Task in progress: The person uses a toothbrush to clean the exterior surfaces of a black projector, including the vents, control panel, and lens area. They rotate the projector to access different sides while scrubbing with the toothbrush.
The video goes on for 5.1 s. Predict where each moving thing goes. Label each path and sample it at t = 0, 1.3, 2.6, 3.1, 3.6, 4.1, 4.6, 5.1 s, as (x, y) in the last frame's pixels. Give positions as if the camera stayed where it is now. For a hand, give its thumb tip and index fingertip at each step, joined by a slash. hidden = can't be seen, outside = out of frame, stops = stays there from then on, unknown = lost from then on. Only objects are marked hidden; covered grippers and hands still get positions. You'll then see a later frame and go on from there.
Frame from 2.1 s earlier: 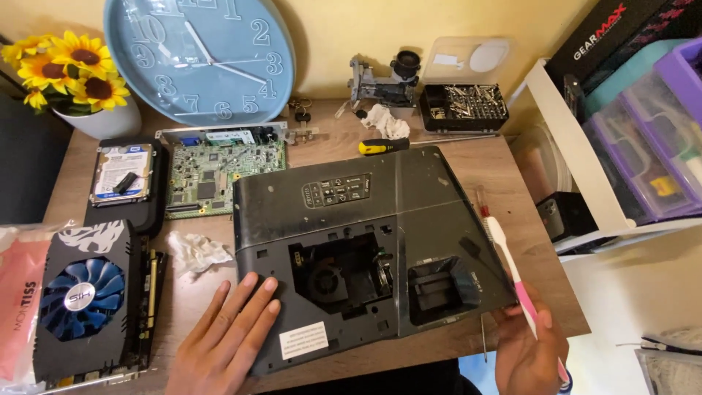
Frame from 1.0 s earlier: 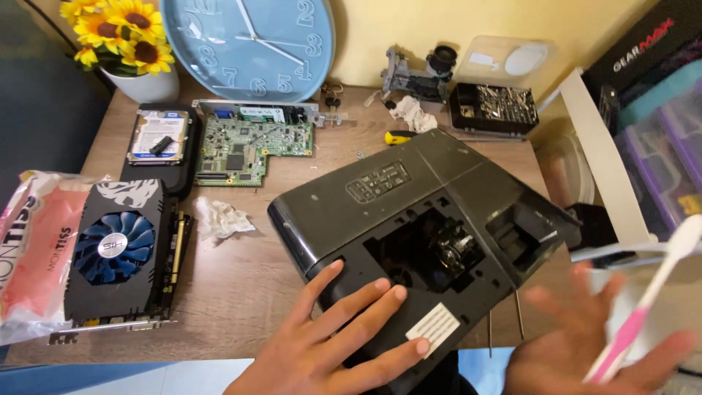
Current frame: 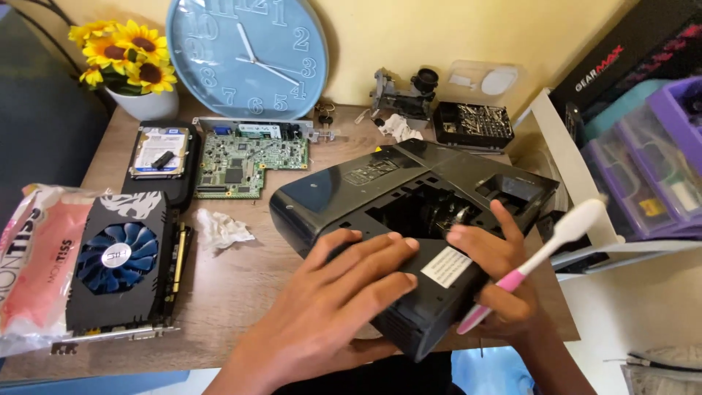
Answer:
black projector: (415, 230) (457, 269) (429, 240) (427, 244) stops
pink and white toothbrush: (524, 270) (628, 219) (444, 360) (447, 339) (470, 332) (495, 334) stops
left hand: (414, 338)/(408, 281) (385, 336)/(313, 230) (351, 269)/(331, 210) (345, 271)/(325, 212) (340, 263)/(326, 212) (341, 264)/(325, 211) (339, 261)/(326, 211) (352, 273)/(325, 210)
right hand: (463, 299)/(482, 296) (595, 273)/(526, 228) (454, 383)/(439, 383) (442, 362)/(423, 362) (466, 363)/(438, 371) (500, 356)/(471, 369) (492, 364)/(470, 359) (495, 362)/(469, 360)

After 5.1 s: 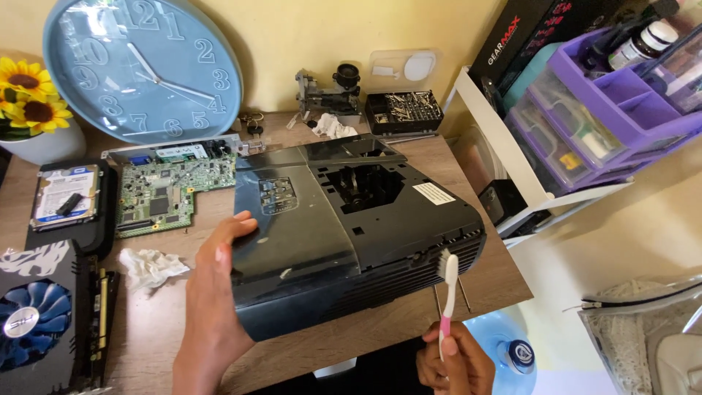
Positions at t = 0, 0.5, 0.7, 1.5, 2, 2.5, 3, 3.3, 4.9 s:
pink and white toothbrush: (448, 307) (471, 300) (448, 312) (453, 308) (365, 339) (419, 322) (403, 329) (395, 335) hidden
left hand: (286, 279)/(240, 220) (247, 259)/(248, 224) (252, 264)/(248, 224) (222, 252)/(251, 226) (253, 260)/(254, 223) (274, 268)/(225, 242) (278, 267)/(233, 229) (284, 268)/(232, 233) (270, 266)/(237, 227)
right hand: (448, 335)/(426, 339) (463, 328)/(440, 332) (449, 335)/(429, 341) (447, 334)/(428, 337) (367, 359)/(356, 372) (409, 352)/(391, 358) (402, 367)/(388, 361) (397, 373)/(380, 370) unknown

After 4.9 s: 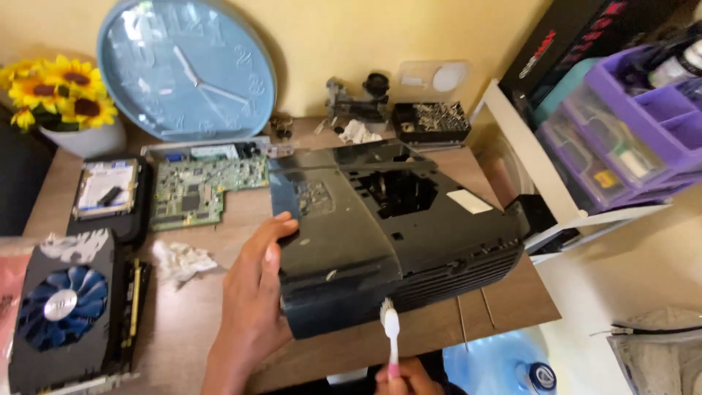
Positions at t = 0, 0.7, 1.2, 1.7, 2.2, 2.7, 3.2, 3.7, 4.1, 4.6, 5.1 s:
pink and white toothbrush: hidden (431, 337) (400, 343) (467, 320) (501, 316) (483, 313) (447, 328) (392, 344) (385, 341) (465, 313) (484, 307)
left hand: (302, 269)/(277, 228) (293, 266)/(276, 240) (302, 269)/(277, 220) (290, 257)/(286, 221) (255, 251)/(288, 228) (254, 249)/(288, 228) (258, 248)/(292, 230) (273, 256)/(289, 230) (296, 262)/(274, 241) (309, 274)/(280, 231) (254, 245)/(287, 226)

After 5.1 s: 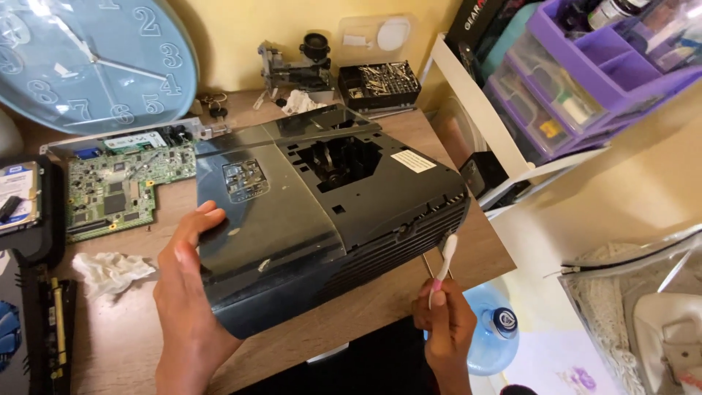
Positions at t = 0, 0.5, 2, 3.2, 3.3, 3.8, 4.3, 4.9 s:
black projector: (327, 214) (330, 212) (314, 203) (314, 201) (315, 202) (318, 207) (322, 208) (325, 206)
pink and white toothbrush: (442, 272) (423, 283) (387, 271) (429, 252) (383, 271) (404, 265) (407, 269) (356, 300)
left hand: (175, 249)/(221, 220) (233, 258)/(212, 212) (259, 252)/(125, 166) (257, 246)/(125, 167) (254, 246)/(125, 167) (266, 257)/(131, 177) (275, 262)/(137, 188) (277, 260)/(161, 201)
right hand: (439, 294)/(420, 298) (423, 306)/(405, 307) (397, 289)/(384, 297) (415, 278)/(399, 287) (403, 285)/(390, 291) (406, 285)/(392, 294) (403, 288)/(392, 304) (355, 327)/(345, 337)

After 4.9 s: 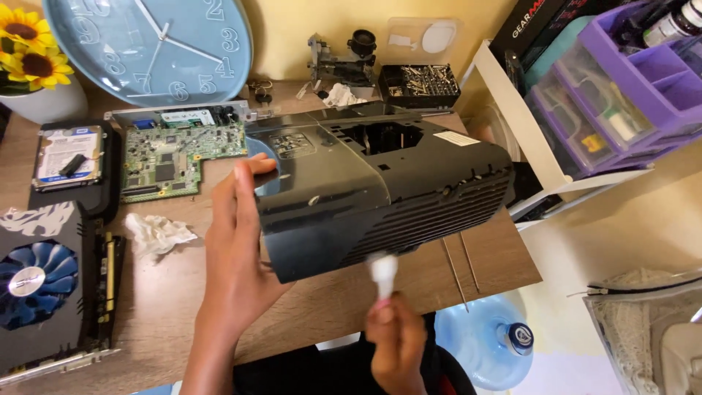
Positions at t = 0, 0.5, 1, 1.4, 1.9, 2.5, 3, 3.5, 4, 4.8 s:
black projector: (375, 189) (377, 181) (379, 179) (381, 177) (386, 173) (384, 169) (385, 161) (382, 172) (378, 185) (369, 188)
pink and white toothbrush: (384, 287) (370, 278) (369, 267) (362, 265) (346, 269) (354, 267) (407, 239) (374, 260) (378, 274) (400, 287)
left hand: (319, 237)/(238, 163) (320, 232)/(223, 141) (316, 223)/(234, 131) (328, 221)/(236, 133) (328, 221)/(239, 134) (328, 217)/(242, 123) (324, 213)/(237, 117) (321, 217)/(242, 126) (326, 237)/(240, 151) (269, 214)/(262, 194)
right hand: (382, 313)/(368, 322) (368, 302)/(358, 313) (370, 284)/(356, 295) (360, 286)/(348, 298) (349, 290)/(339, 304) (364, 285)/(357, 304) (395, 267)/(382, 287) (375, 288)/(365, 306) (383, 288)/(372, 291) (390, 304)/(373, 319)

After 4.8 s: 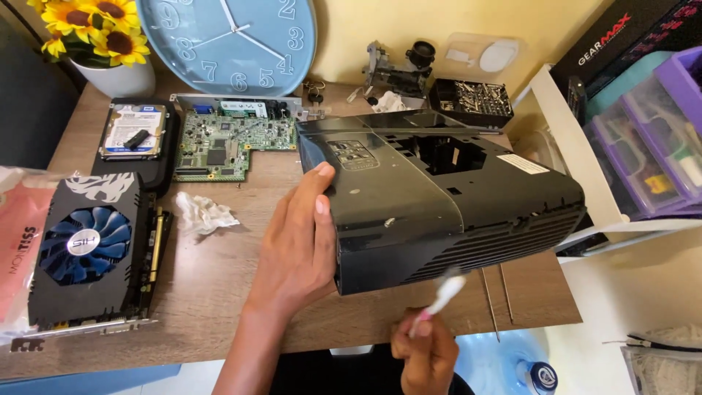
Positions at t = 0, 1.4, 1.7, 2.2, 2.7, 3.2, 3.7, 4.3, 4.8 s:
pink and white toothbrush: (434, 307) (439, 329) (426, 322) (406, 317) (441, 316) (422, 320) (438, 319) (424, 322) (436, 328)
left hand: (322, 215)/(326, 195) (322, 224)/(328, 185) (321, 227)/(327, 187) (318, 224)/(326, 205) (323, 230)/(328, 193) (319, 229)/(327, 197) (318, 224)/(330, 205) (320, 227)/(327, 188) (315, 221)/(329, 190)
right hand: (423, 322)/(402, 335) (427, 337)/(411, 352) (423, 336)/(397, 346) (409, 334)/(389, 342) (423, 327)/(399, 340) (417, 333)/(393, 349) (427, 330)/(409, 349) (424, 332)/(401, 355) (438, 341)/(416, 350)

